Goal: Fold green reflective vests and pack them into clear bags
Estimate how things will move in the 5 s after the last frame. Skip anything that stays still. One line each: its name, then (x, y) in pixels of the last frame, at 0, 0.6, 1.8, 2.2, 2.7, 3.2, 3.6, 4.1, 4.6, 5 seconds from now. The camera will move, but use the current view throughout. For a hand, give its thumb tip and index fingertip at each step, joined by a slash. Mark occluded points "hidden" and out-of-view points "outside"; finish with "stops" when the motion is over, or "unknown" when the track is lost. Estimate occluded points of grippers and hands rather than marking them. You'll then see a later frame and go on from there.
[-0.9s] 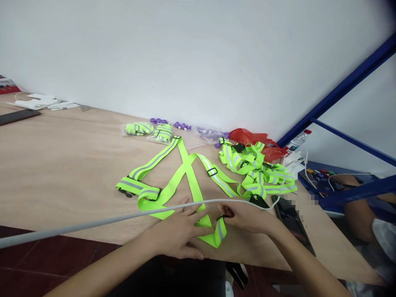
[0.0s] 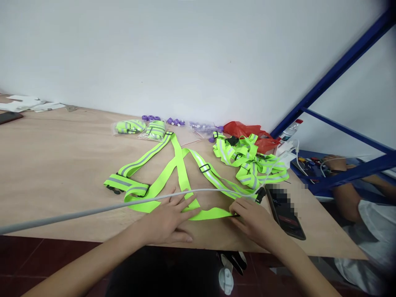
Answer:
green reflective strap vest with black buckle: (184, 180) (179, 178) (179, 181) (179, 180) (177, 178) (178, 176) (186, 175) (186, 174) (187, 174) (189, 172)
left hand: (192, 242)/(203, 210) (190, 233)/(200, 206) (222, 242)/(223, 215) (228, 249)/(227, 204) (207, 201)/(208, 192) (211, 196)/(207, 191) (207, 198)/(203, 193) (203, 193)/(201, 190) (200, 189)/(199, 186) (198, 186)/(197, 183)
right hand: (234, 214)/(232, 216) (227, 243)/(224, 242) (243, 245)/(224, 226) (234, 231)/(222, 213) (219, 203)/(215, 183) (227, 213)/(223, 200) (241, 209)/(244, 208) (228, 206)/(223, 198) (230, 204)/(223, 194) (235, 202)/(228, 201)

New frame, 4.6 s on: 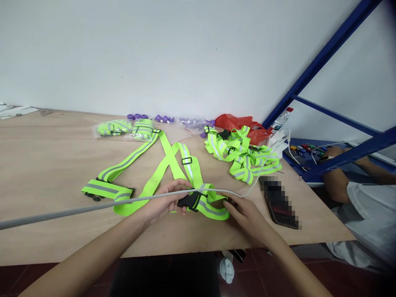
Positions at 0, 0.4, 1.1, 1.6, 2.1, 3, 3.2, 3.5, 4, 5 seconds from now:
green reflective strap vest with black buckle: (177, 175) (179, 173) (173, 171) (176, 173) (177, 173) (179, 179) (178, 179) (180, 179) (180, 180) (179, 183)
left hand: (191, 191)/(190, 188) (187, 189)/(187, 185) (181, 187)/(186, 176) (187, 190)/(187, 195) (186, 187)/(182, 195) (182, 201)/(189, 203) (186, 205)/(192, 202) (186, 212)/(192, 206) (184, 211)/(191, 208) (185, 207)/(192, 208)
right hand: (224, 202)/(216, 192) (229, 199)/(222, 199) (222, 211)/(216, 212) (226, 206)/(223, 203) (233, 205)/(228, 187) (188, 162)/(193, 161) unknown

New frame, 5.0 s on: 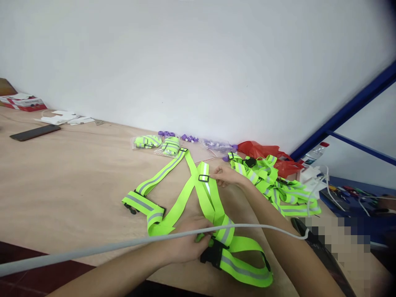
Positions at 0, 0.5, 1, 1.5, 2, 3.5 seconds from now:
green reflective strap vest with black buckle: (202, 206) (204, 208) (205, 206) (206, 206) (206, 203) (206, 197)
left hand: (209, 236)/(217, 239) (208, 176)/(198, 179) (212, 173)/(203, 175) (218, 162)/(209, 166) (219, 155)/(209, 160) (211, 162)/(207, 166)
right hand: (207, 176)/(215, 178) (211, 184)/(206, 175) (223, 180)/(220, 173) (220, 177)/(221, 170) (219, 197)/(221, 195) (216, 235)/(210, 230)

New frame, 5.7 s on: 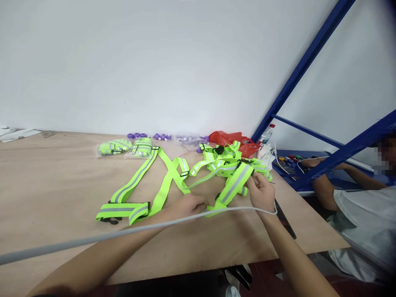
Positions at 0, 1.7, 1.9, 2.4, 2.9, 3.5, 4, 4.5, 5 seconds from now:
green reflective strap vest with black buckle: (181, 186) (170, 188) (172, 188) (174, 191) (175, 192) (174, 194) stops
left hand: (203, 207)/(206, 214) (199, 183)/(188, 186) (195, 179)/(182, 181) (188, 176)/(179, 180) (184, 208)/(182, 211) (178, 207)/(172, 202) (178, 219)/(178, 227) (181, 243)/(178, 226) (178, 235)/(175, 231)

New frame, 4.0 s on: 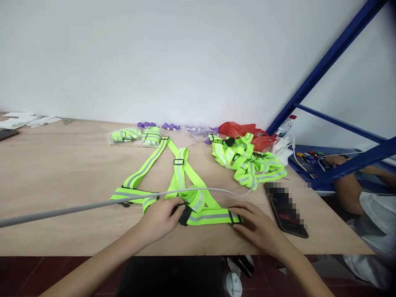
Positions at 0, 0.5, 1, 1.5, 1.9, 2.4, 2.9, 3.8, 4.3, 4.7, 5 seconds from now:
left hand: (184, 206)/(183, 213) (186, 228)/(184, 213) (183, 221)/(180, 217) (192, 222)/(186, 214) (194, 226)/(188, 214) (193, 224)/(189, 212) (194, 234)/(189, 216) (124, 197)/(122, 185) (127, 200)/(122, 193) (130, 198)/(122, 194) (127, 201)/(125, 193)
right hand: (236, 222)/(227, 211) (237, 217)/(231, 208) (242, 216)/(236, 208) (206, 177)/(207, 170) (176, 160)/(183, 163) (184, 150)/(187, 152) unknown

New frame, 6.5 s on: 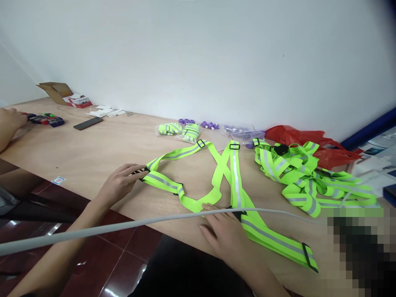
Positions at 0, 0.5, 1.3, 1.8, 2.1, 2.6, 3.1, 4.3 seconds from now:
left hand: (139, 176)/(149, 175) (130, 175)/(136, 166) (144, 165)/(145, 161) (146, 174)/(148, 167) (154, 186)/(150, 169) (185, 190)/(181, 198) (193, 197)/(180, 188) (168, 185)/(167, 187)
right hand: (203, 224)/(197, 213) (205, 224)/(198, 213) (183, 204)/(183, 187) (187, 194)/(184, 195) (191, 188)/(190, 184) (193, 189)/(189, 188) (194, 205)/(193, 194) (198, 208)/(197, 203)

